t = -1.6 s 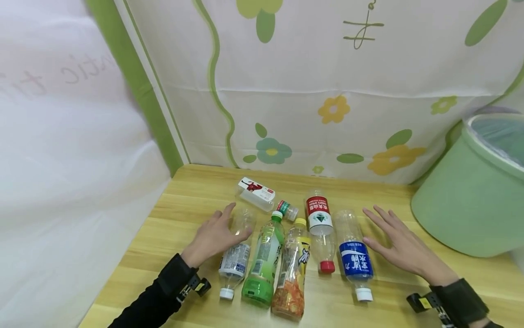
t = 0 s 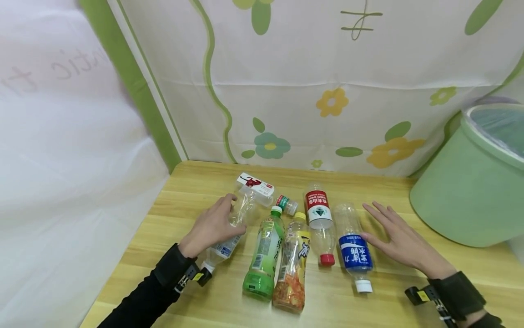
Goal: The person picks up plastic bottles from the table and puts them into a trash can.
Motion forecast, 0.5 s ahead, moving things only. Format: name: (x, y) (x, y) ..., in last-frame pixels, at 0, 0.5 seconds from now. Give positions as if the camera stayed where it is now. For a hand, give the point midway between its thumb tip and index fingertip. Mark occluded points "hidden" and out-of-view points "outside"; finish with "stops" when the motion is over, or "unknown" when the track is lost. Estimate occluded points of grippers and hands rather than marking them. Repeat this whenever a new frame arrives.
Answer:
clear bottle with white and blue label: (229, 231) (250, 214)
left hand: (241, 214) (260, 204)

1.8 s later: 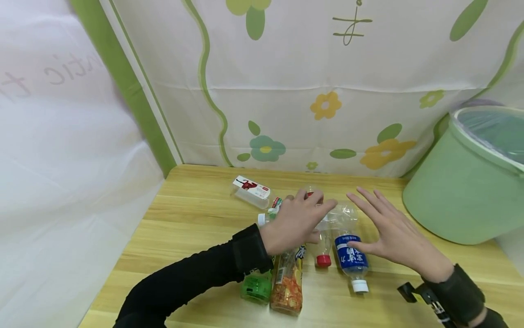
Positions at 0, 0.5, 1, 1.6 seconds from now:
clear bottle with white and blue label: (311, 220) (315, 223) (319, 227) (321, 226)
left hand: (332, 223) (337, 225) (340, 231) (336, 229)

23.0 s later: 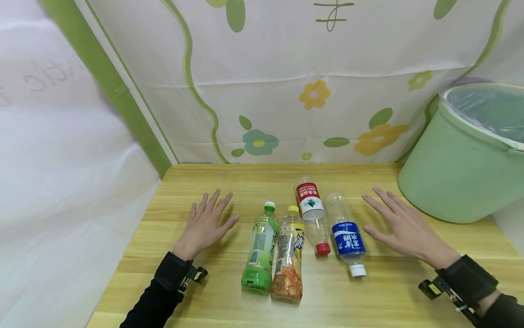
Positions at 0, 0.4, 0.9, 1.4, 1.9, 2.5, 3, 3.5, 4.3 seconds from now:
green tea bottle: (261, 249) (261, 249) (261, 249) (261, 249) (261, 249) (262, 248) (261, 231) (267, 210) (297, 197)

